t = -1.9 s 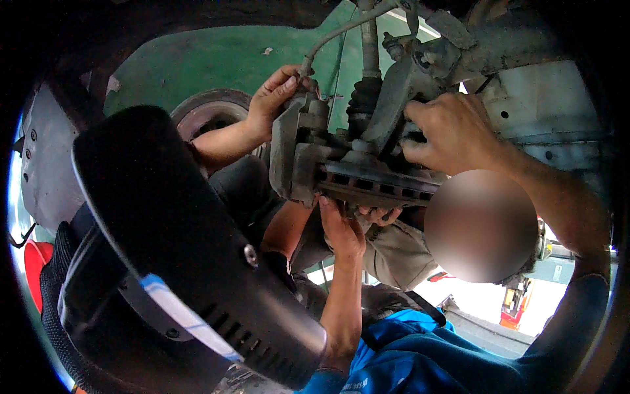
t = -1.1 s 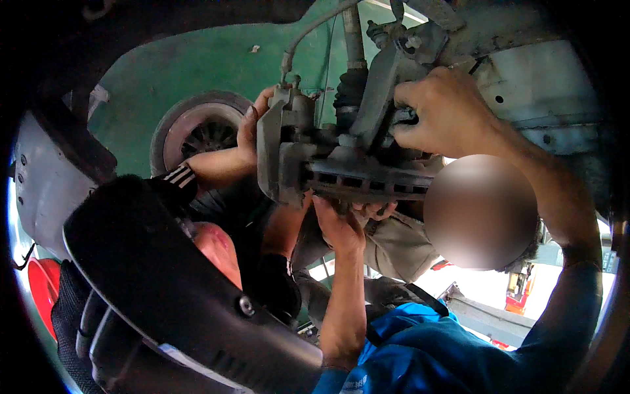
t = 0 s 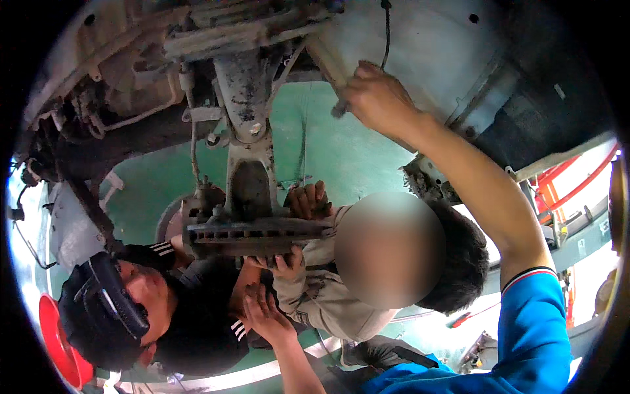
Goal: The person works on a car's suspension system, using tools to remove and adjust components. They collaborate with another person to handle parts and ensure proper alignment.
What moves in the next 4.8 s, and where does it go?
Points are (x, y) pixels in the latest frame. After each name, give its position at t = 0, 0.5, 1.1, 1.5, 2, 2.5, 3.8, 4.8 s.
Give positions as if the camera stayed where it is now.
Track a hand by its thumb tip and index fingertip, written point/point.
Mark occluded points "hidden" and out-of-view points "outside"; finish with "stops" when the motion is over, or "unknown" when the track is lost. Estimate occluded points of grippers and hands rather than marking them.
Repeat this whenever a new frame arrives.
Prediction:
wheel speed sensor with black cable: (341, 106) (324, 6) outside outside (323, 55) (353, 38) (359, 131) (359, 131)
left hand: (247, 301)/(247, 287) (272, 330)/(272, 321) (268, 333)/(268, 323) (276, 333)/(275, 325) (277, 337)/(277, 329) (279, 336)/(280, 330) (221, 192)/(204, 169) (229, 216)/(207, 201)
right hand: (359, 103)/(352, 94) outside (301, 6)/(309, 2) outside (307, 62)/(307, 66) (354, 38)/(355, 36) (502, 251)/(493, 226) (397, 334)/(394, 335)

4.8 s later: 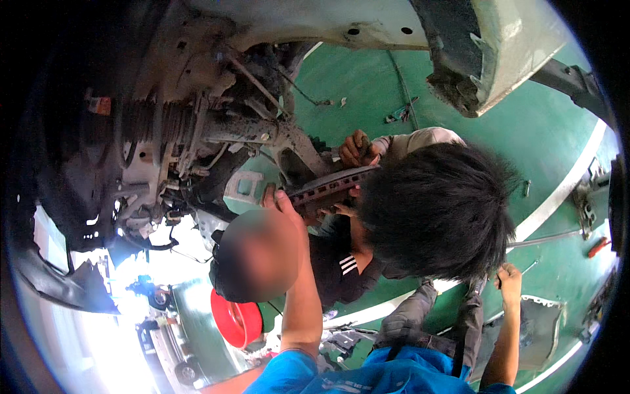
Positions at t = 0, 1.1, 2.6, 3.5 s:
brake disc and steering knuckle assembly: (327, 188) (323, 192) (310, 198) (310, 198)
left hand: (280, 193)/(272, 186) (303, 208)/(285, 198) (272, 146)/(274, 140) (274, 178)/(269, 166)
right hand: (501, 267)/(499, 268) (494, 280)/(495, 280) (297, 118)/(297, 109) (324, 195)/(321, 179)

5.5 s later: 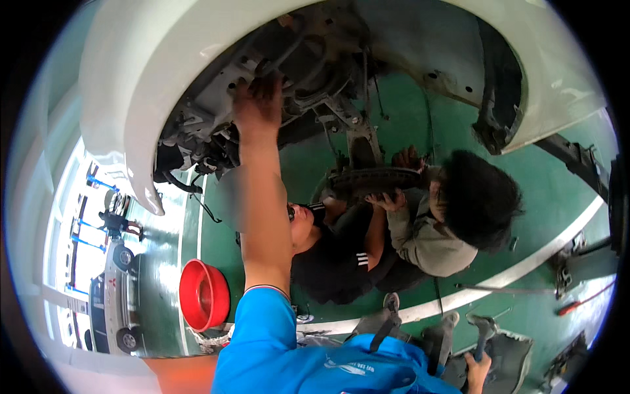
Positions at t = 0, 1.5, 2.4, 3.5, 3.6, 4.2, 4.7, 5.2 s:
claw hammer with dark handle: (481, 341) (417, 180) (379, 132) (399, 133) (397, 132) (397, 130) (410, 123) (473, 80)
left hand: (245, 85)/(255, 76) (246, 65)/(253, 46) (246, 57)/(265, 28) (244, 55)/(257, 53) (246, 56)/(257, 55) (246, 51)/(263, 62) stops
right hand: (471, 356)/(473, 355) (411, 219)/(423, 204) (403, 136)/(421, 132) (421, 144)/(437, 136) (419, 146)/(436, 138) (421, 145)/(434, 137) (428, 138)/(439, 133) (414, 118)/(425, 117)

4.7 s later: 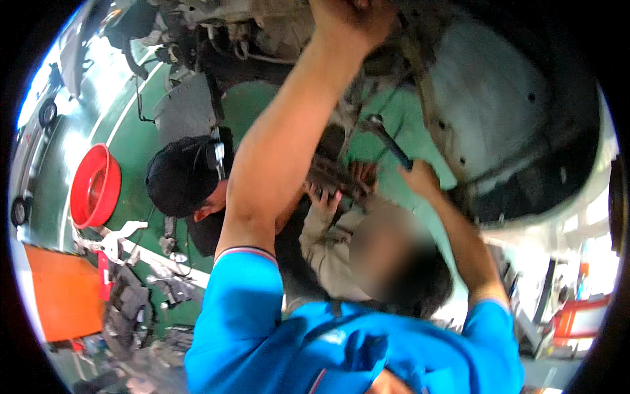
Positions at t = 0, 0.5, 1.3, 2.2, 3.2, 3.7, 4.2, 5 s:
claw hammer with dark handle: (390, 143) (486, 167) (376, 144) (416, 143) (355, 346) (379, 336) (374, 345) hidden
left hand: outside outside outside (288, 59)/(315, 31) (223, 345)/(222, 351) (250, 351)/(246, 355) (253, 356)/(250, 359) (260, 368)/(263, 373)
right hand: (397, 168)/(408, 170) (411, 151)/(417, 156) (391, 165)/(404, 166) (429, 180)/(433, 166) (341, 349)/(342, 346) (368, 343)/(366, 344) (354, 341)/(353, 344) (334, 327)/(336, 324)

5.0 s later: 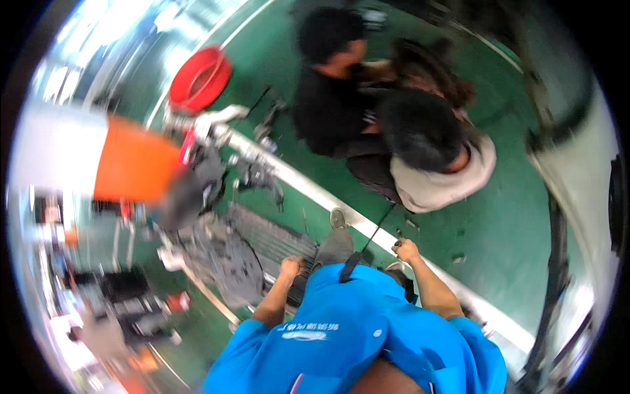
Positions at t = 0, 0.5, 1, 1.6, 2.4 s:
left hand: (301, 258)/(301, 264) (276, 251)/(280, 254) (311, 266)/(316, 268) (201, 184)/(205, 185) (205, 71)/(207, 74)
right hand: (391, 247)/(394, 246) (338, 190)/(343, 189) (290, 146)/(295, 144) (305, 111)/(304, 110) (296, 61)/(298, 63)

